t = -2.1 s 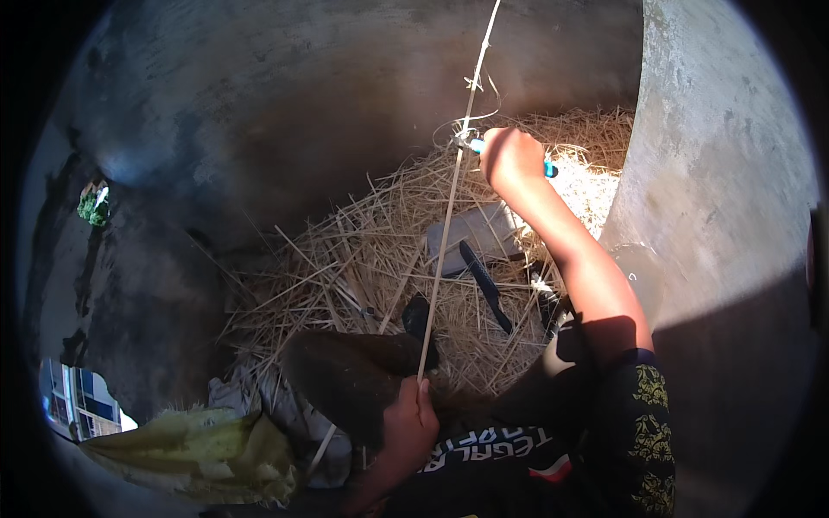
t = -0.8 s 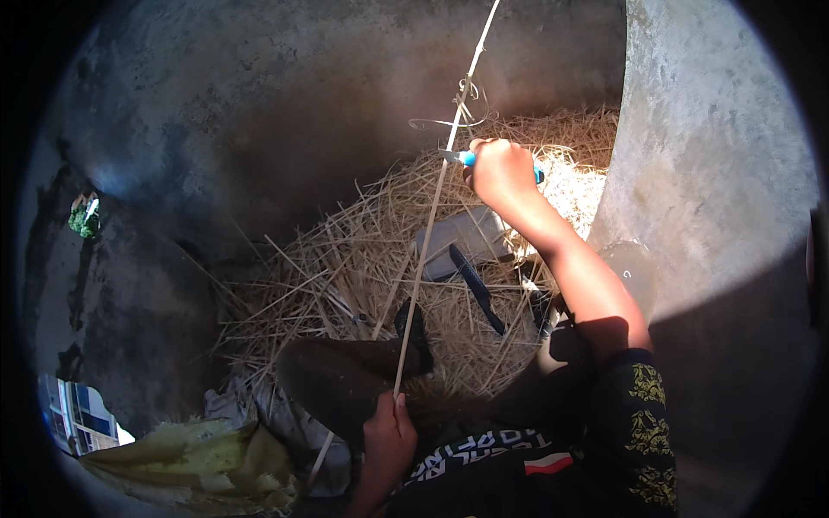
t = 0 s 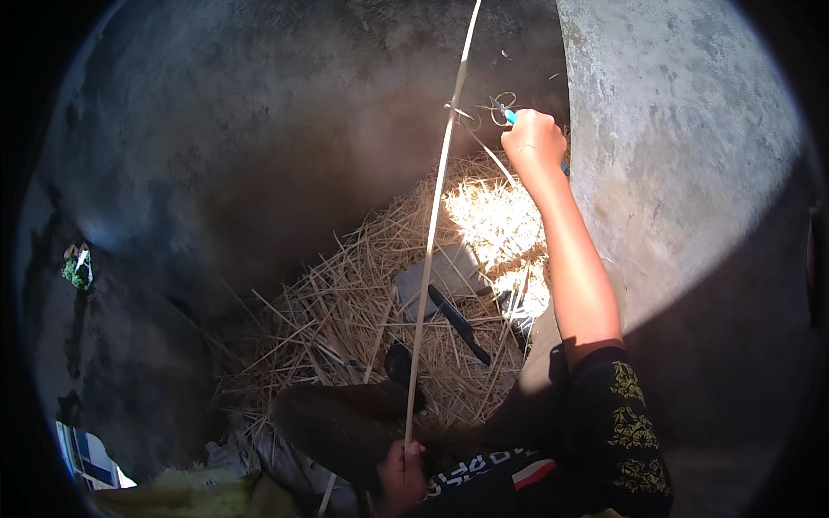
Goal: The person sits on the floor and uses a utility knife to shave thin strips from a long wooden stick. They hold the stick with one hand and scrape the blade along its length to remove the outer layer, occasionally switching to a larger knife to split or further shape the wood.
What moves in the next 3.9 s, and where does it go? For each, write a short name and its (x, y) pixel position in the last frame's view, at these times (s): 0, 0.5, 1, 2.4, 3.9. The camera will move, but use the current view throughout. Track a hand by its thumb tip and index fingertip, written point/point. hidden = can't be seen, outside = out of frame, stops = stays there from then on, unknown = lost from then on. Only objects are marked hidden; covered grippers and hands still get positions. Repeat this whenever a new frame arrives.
long thin bamboo stick: (431, 240) (320, 240) (306, 281) (326, 273) (271, 314)
blue utility knife: (523, 129) (414, 284) (394, 325) (405, 321) (382, 317)
left hand: (414, 446)/(418, 451) (383, 314)/(378, 310) (370, 328)/(374, 330) (384, 322)/(387, 326) (321, 335)/(321, 325)
right hand: (512, 132)/(517, 132) (413, 295)/(413, 272) (403, 337)/(391, 311) (415, 331)/(406, 308) (416, 336)/(388, 306)

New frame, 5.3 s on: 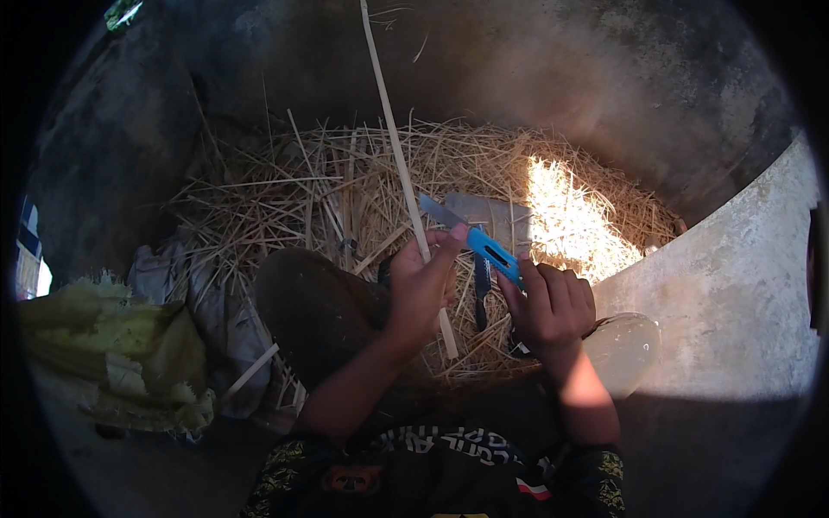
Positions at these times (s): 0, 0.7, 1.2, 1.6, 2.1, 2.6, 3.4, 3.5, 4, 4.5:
long thin bamboo stick: (399, 155) (393, 160) (403, 168) (413, 183) (416, 192) (414, 204) (394, 175) (405, 180) (409, 181) (439, 175)
blue utility knife: (487, 249) (492, 245) (485, 250) (476, 253) (469, 258) (544, 221) (551, 211) (561, 213) (561, 220) (548, 226)
left hand: (459, 232)/(455, 241) (453, 236)/(451, 239) (452, 238)/(444, 249) (447, 242)/(438, 254) (440, 246)/(441, 256) (445, 258)/(442, 265) (421, 237)/(427, 228) (422, 237)/(430, 229) (423, 236)/(432, 233) (450, 253)/(463, 253)
right hand: (507, 272)/(528, 259) (515, 271)/(534, 254) (507, 277)/(521, 257) (498, 277)/(512, 260) (507, 277)/(505, 265) (569, 235)/(582, 237) (554, 226)/(535, 217) (570, 222)/(535, 224) (564, 223)/(547, 253) (556, 235)/(533, 244)

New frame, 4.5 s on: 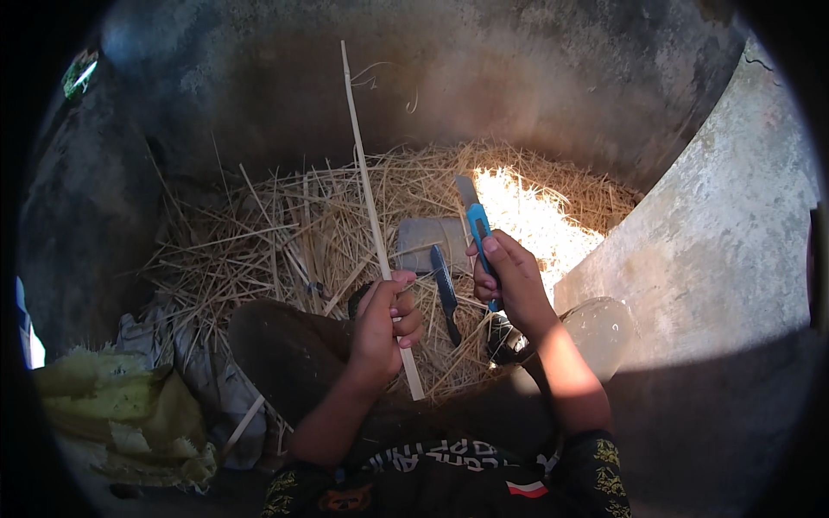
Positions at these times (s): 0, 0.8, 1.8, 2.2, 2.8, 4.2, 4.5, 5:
long thin bamboo stick: (372, 210) (372, 191) (459, 187) (494, 194) (460, 200) (498, 214) (480, 220) (488, 226)
blue utility knife: (482, 236) (476, 232) (461, 267) (527, 180) (475, 220) (530, 197) (516, 181) (538, 184)
left hand: (396, 281)/(409, 277) (398, 280)/(408, 276) (432, 293)/(428, 295) (449, 308)/(446, 321) (443, 303)/(440, 317) (450, 319)/(440, 324) (425, 366)/(413, 374) (396, 400)/(395, 419)
right hand: (491, 243)/(471, 256) (481, 272)/(468, 235) (464, 260)/(472, 264) (533, 193)/(535, 195) (495, 219)/(498, 221) (531, 194)/(535, 192) (522, 191)/(527, 192) (536, 193)/(539, 197)

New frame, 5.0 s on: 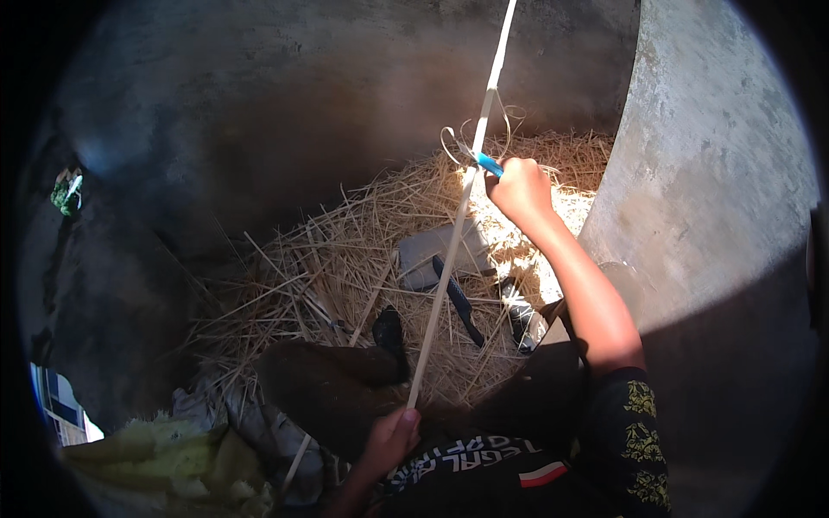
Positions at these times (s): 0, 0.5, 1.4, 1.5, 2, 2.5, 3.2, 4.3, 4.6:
long thin bamboo stick: (459, 227) (399, 210) (365, 207) (377, 207) (359, 218) (428, 201) (464, 207) (446, 146) (419, 165)
blue utility knife: (496, 170) (426, 253) (413, 310) (416, 301) (409, 284) (454, 184) (489, 131) (434, 202) (520, 117)
left hand: (410, 411)/(415, 429) (405, 379)/(415, 404) (389, 341)/(402, 366) (396, 345)/(408, 372) (406, 345)/(421, 371) (423, 350)/(435, 379) (442, 378)/(446, 406) (407, 240)/(416, 230) (403, 257)/(419, 267)
right hand: (496, 179)/(502, 182) (440, 252)/(442, 247) (416, 290)/(425, 287) (418, 277)/(428, 277) (422, 235)/(432, 240) (464, 184)/(468, 184) (494, 148)/(498, 150) (410, 208)/(421, 223) (464, 132)/(471, 120)

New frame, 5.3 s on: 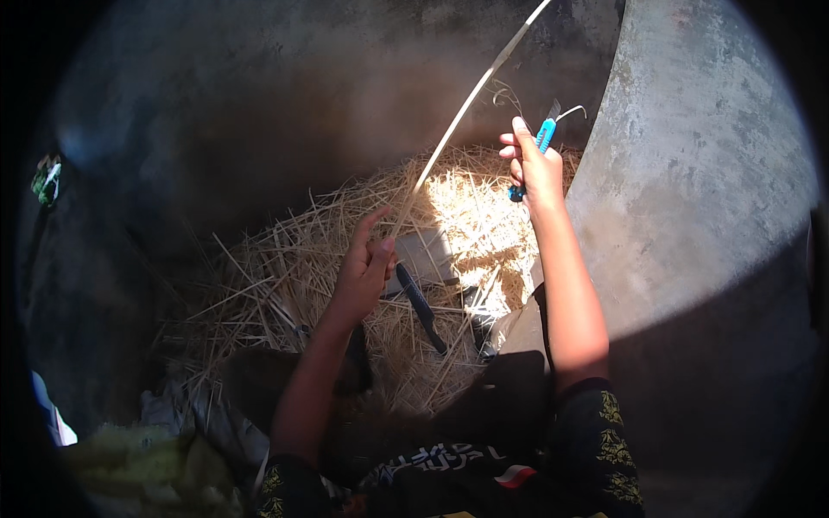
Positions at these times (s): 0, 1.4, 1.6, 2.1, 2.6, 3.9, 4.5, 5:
long thin bamboo stick: (421, 181) (235, 179) (226, 185) (241, 179) (250, 184) (263, 185) (267, 192) (281, 188)
blue utility knife: (540, 145) (412, 365) stops
large black knife: (421, 307) (420, 281) (419, 259) (376, 273) (364, 265) (391, 298) (348, 221) (395, 274)
left hand: (390, 243)/(395, 226) (250, 187)/(281, 188) (269, 196)/(287, 206) (283, 198)/(302, 206) (283, 198)/(292, 199) (284, 197)/(291, 201) (282, 195)/(293, 202) (295, 201)/(302, 203)
right hand: (514, 128)/(504, 144) (439, 287)/(444, 299) (430, 268)/(440, 284) (397, 286)/(413, 295) (402, 268)/(409, 290) (399, 290)/(413, 296) (396, 259)/(404, 278) (415, 291)/(423, 312)

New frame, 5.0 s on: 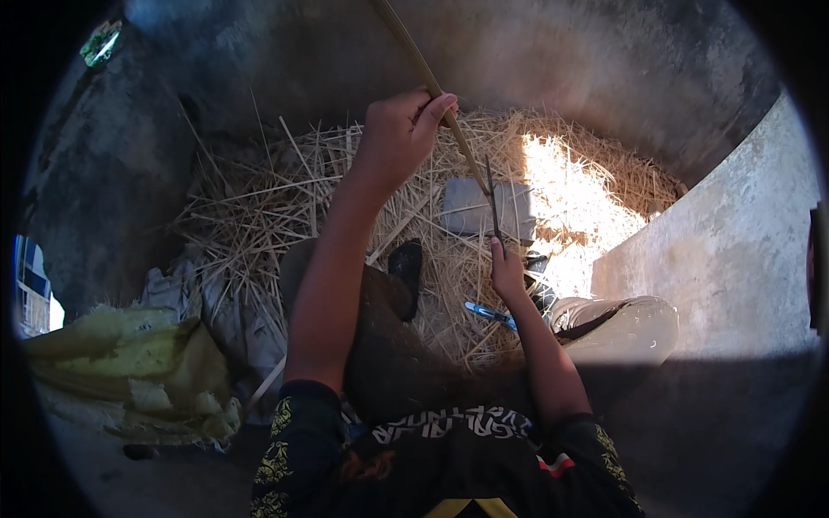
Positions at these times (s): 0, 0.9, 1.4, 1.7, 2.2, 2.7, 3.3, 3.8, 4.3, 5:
long thin bamboo stick: (431, 83) (405, 81) (409, 93) (399, 86) (400, 85) (397, 81) (422, 84) (423, 90) (412, 92) (406, 89)
large black knife: (495, 218) (504, 239) (496, 189) (503, 181) (498, 180) (512, 196) (477, 230) (481, 222) (506, 183) (499, 238)
left hand: (447, 102)/(447, 108) (428, 91)/(432, 103) (428, 98)/(436, 113) (419, 98)/(429, 115) (423, 100)/(430, 116) (416, 86)/(425, 101) (403, 69)/(432, 97) (405, 78)/(426, 113) (391, 79)/(413, 111) (385, 76)/(409, 105)
right hand: (494, 241)/(492, 264) (507, 251)/(505, 275) (514, 238)/(509, 255) (512, 219)/(509, 247) (507, 219)/(506, 242) (515, 220)/(510, 253) (481, 255)/(475, 286) (482, 249)/(479, 273) (506, 237)/(501, 258) (493, 254)/(492, 284)

